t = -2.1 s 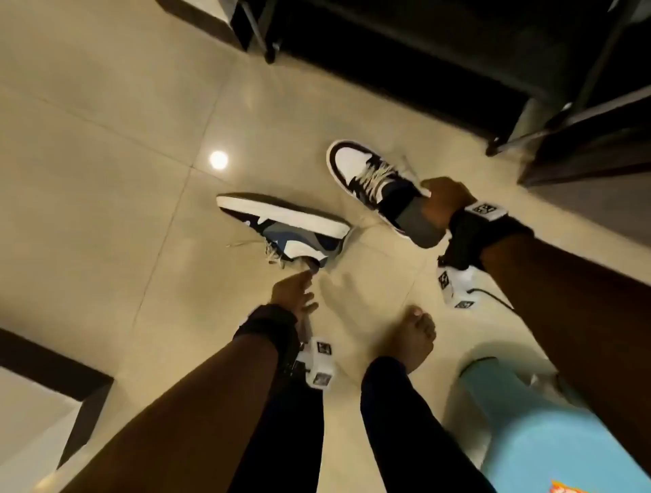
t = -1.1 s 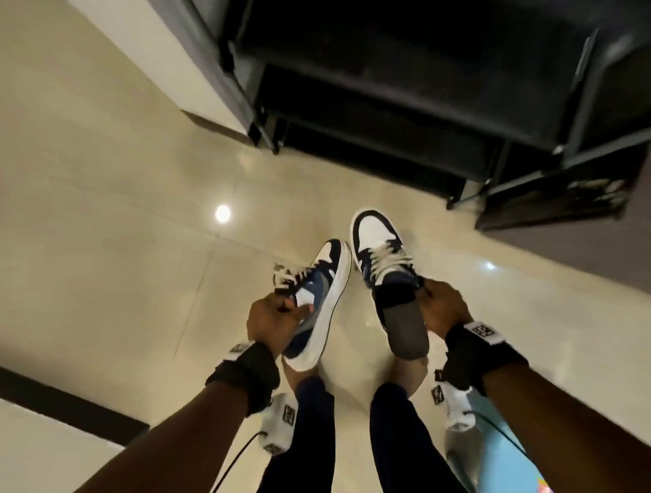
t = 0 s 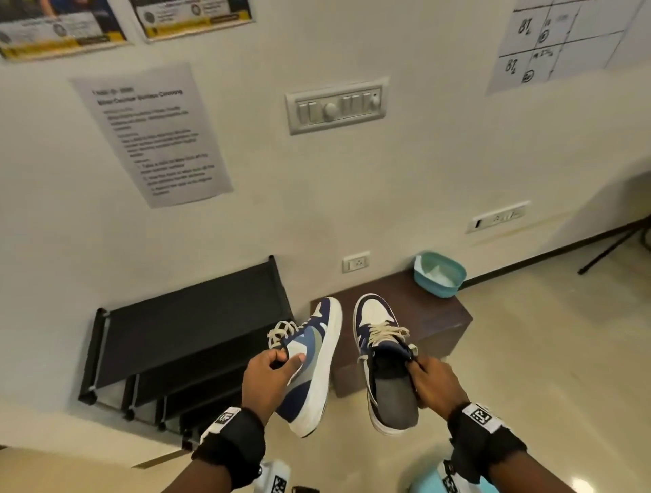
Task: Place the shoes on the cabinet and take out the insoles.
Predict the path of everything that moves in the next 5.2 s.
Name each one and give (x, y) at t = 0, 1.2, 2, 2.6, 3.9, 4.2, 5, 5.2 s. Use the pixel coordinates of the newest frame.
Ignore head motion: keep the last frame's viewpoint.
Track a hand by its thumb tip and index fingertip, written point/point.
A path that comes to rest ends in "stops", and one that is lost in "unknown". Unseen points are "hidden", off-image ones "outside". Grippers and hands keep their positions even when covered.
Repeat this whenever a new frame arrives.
blue and white sneaker: (309, 361) (346, 280) (360, 299) (360, 301) (364, 329) (352, 319) (346, 319) (361, 325)
blue and white sneaker: (384, 356) (405, 275) (382, 299) (378, 296) (397, 324) (394, 319) (403, 320) (404, 319)
black and gray insole: (395, 396) (415, 286) (395, 310) (394, 313) (394, 313) (390, 313) (413, 309) (413, 310)
left hand: (301, 357)/(285, 376) (342, 280)/(336, 286) (362, 306)/(359, 309) (390, 297)/(386, 294) (379, 313)/(377, 312) (357, 317)/(351, 314) (347, 314)/(338, 307) (371, 305)/(372, 299)
right hand: (412, 362)/(412, 381) (423, 264)/(425, 279) (397, 293)/(403, 304) (391, 301)/(383, 291) (414, 308)/(410, 312) (394, 302)/(397, 306) (408, 294)/(405, 298) (416, 288)/(420, 297)

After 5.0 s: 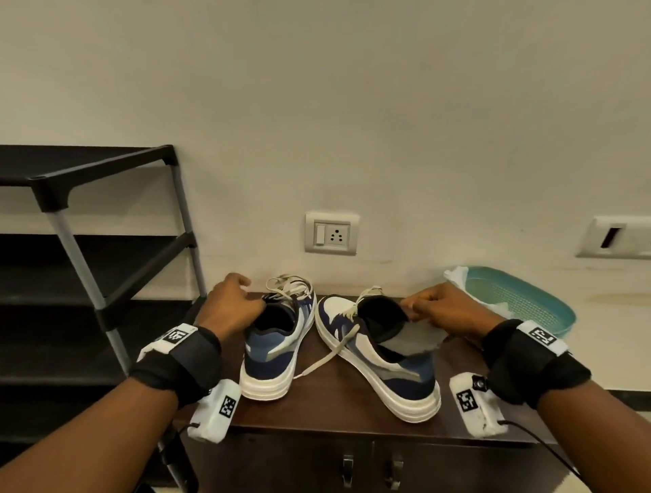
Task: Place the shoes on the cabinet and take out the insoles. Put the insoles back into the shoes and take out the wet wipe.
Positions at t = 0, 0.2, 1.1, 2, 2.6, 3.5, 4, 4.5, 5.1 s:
blue and white sneaker: (278, 337) (285, 342) (274, 312) stops
blue and white sneaker: (376, 356) (379, 354) (402, 368) (404, 370) (406, 352) (402, 342) (381, 354) stops
black and gray insole: (409, 337) (408, 338) (412, 336) (415, 344) (425, 325) (515, 252) (375, 290) (370, 286) (421, 292)
left hand: (261, 303)/(252, 286) (301, 279)/(307, 263) (396, 322)/(389, 322) (388, 317)/(393, 320) (386, 296)/(375, 297) (388, 242)/(384, 265) (341, 265)/(332, 256) (341, 268)/(352, 273) (381, 264)/(385, 264)
right hand: (410, 306)/(403, 314) (426, 277)/(435, 311) (409, 312)/(425, 330) (440, 336)/(430, 339) (452, 327)/(430, 317) (593, 249)/(580, 247) (414, 306)/(420, 300) (389, 332)/(375, 330) (423, 289)/(424, 300)

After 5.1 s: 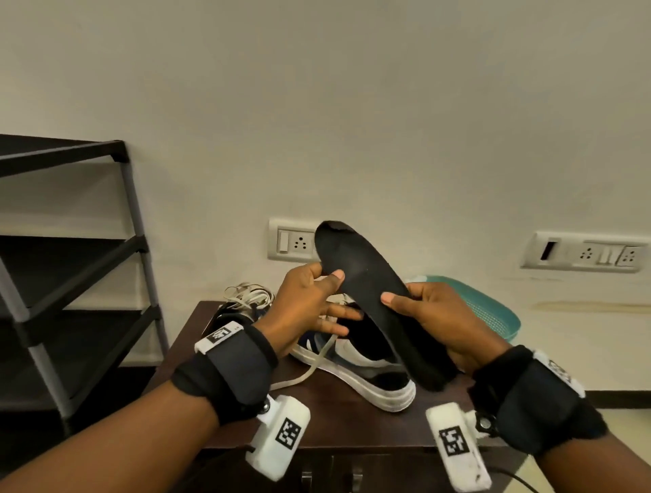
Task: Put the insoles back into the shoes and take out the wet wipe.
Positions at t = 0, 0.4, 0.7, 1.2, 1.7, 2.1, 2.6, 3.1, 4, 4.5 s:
black and gray insole: (381, 300) (447, 322) (440, 321) (396, 318) (383, 328) (377, 327) (368, 341) (378, 348) hidden hidden
left hand: (343, 271)/(347, 272) (365, 311)/(346, 301) (356, 300)/(344, 299) (351, 296)/(343, 294) stops
right hand: (384, 297)/(385, 308) (442, 313)/(456, 323) (437, 313)/(445, 309) (393, 309)/(406, 310) (407, 358)/(410, 314) (399, 319)/(412, 303) (367, 321)/(377, 321) (358, 338)/(385, 328) (370, 334)/(369, 332) (387, 345)/(387, 346)

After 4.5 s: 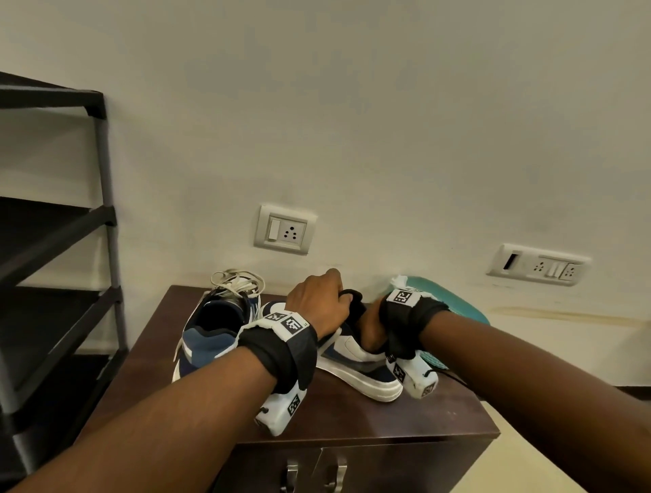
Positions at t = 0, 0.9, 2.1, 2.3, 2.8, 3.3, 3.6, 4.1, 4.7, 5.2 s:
blue and white sneaker: (351, 359) (347, 353) (319, 378) (313, 376) (313, 376) (308, 378) (305, 378) (303, 378) (301, 384) (301, 384)
white wet wipe: (400, 283) (400, 283) (400, 283) (400, 283) (403, 288) (406, 294) (399, 290) (405, 295) (410, 299) (417, 298)
left hand: (348, 290)/(337, 289) (350, 319)/(325, 300) (387, 382)/(375, 377) (361, 370)/(366, 371) (351, 384)/(346, 379) (349, 313)/(348, 319) (351, 300)/(351, 304) (354, 296)/(355, 301) (417, 259)/(409, 264) (441, 282)/(434, 287)
right hand: (376, 340)/(378, 342) (388, 301)/(384, 298) (374, 364)/(377, 362) (376, 334)/(386, 344) (380, 261)/(376, 246) (405, 274)/(418, 288) (399, 287)/(407, 296) (422, 283)/(418, 291) (420, 278)/(424, 289) (439, 285)/(435, 289)

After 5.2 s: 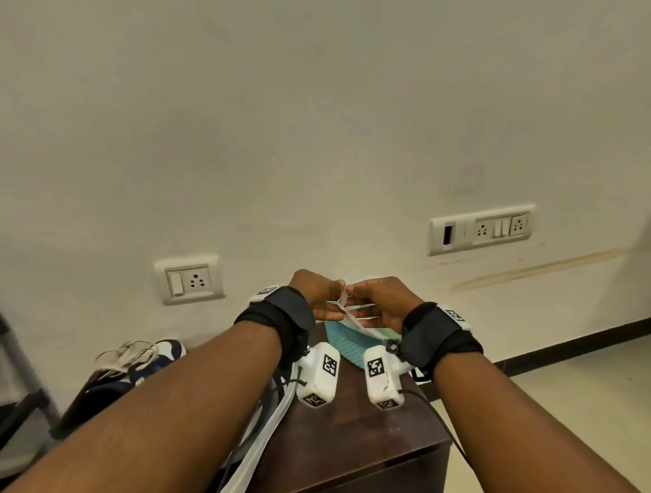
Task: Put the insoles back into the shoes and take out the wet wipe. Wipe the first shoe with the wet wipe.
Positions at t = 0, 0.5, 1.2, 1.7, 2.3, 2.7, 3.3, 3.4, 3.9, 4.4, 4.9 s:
blue and white sneaker: (267, 427) (267, 427) (267, 427) (267, 427) (267, 427) (267, 427) (267, 427) (267, 427) (267, 427) (265, 409) (271, 406)
white wet wipe: (351, 305) (362, 293) (372, 261) (286, 299) (240, 372) (227, 362) (225, 359) (230, 358) (224, 332) (311, 318) (286, 312)
white wet wipe: (364, 327) (350, 316) (357, 326) (347, 327) (336, 327) stops
left hand: (348, 287)/(344, 294) (318, 293)/(323, 298) (340, 318)/(336, 313) (229, 234)/(268, 268) (238, 332)/(219, 277) (208, 315)/(202, 283) (185, 309)/(173, 294) (216, 328)/(214, 315) (222, 330)/(234, 333) (252, 451)/(214, 443) (210, 422)/(219, 410)
right hand: (348, 290)/(345, 296) (376, 283)/(368, 288) (404, 221)/(397, 223) (318, 252)/(288, 242) (250, 274)/(269, 259) (236, 343)/(241, 347) (230, 344)/(238, 348) (230, 339)/(232, 341) (235, 327)/(233, 331) (307, 311)/(306, 305) (293, 322)/(294, 321)

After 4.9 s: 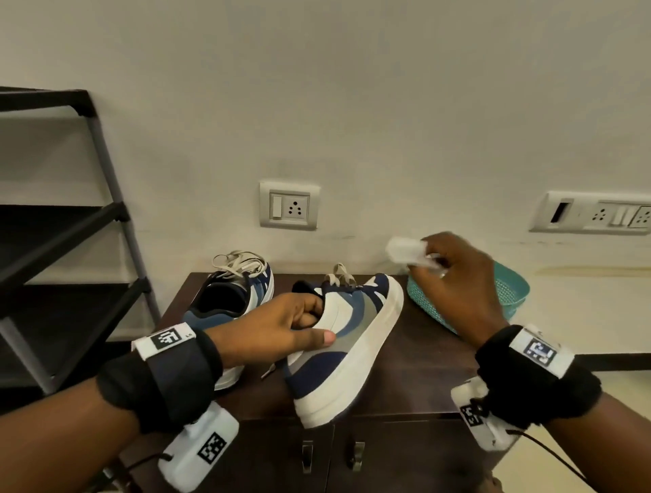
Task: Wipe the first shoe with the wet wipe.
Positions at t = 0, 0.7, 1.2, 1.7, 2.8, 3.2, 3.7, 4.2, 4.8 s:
blue and white sneaker: (341, 341) (326, 335) (331, 333) (330, 332) (332, 331) (332, 337) (330, 342) (329, 341) (323, 342)
white wet wipe: (410, 253) (327, 348) (319, 343) (354, 303) (348, 338) (371, 282) (342, 287) (337, 295) (316, 299)
left hand: (334, 336)/(339, 328) (304, 313)/(298, 330) (316, 310)/(298, 327) (308, 299)/(313, 308) (311, 300)/(313, 313) (301, 259)/(323, 311) (314, 250)/(335, 318) (315, 250)/(325, 311) (306, 247)/(323, 320)
right hand: (416, 264)/(420, 263) (336, 384)/(320, 363) (313, 370)/(311, 358) (368, 312)/(354, 305) (366, 355)/(340, 342) (385, 288)/(376, 281) (333, 293)/(336, 300) (335, 306)/(329, 299) (320, 319)/(308, 314)

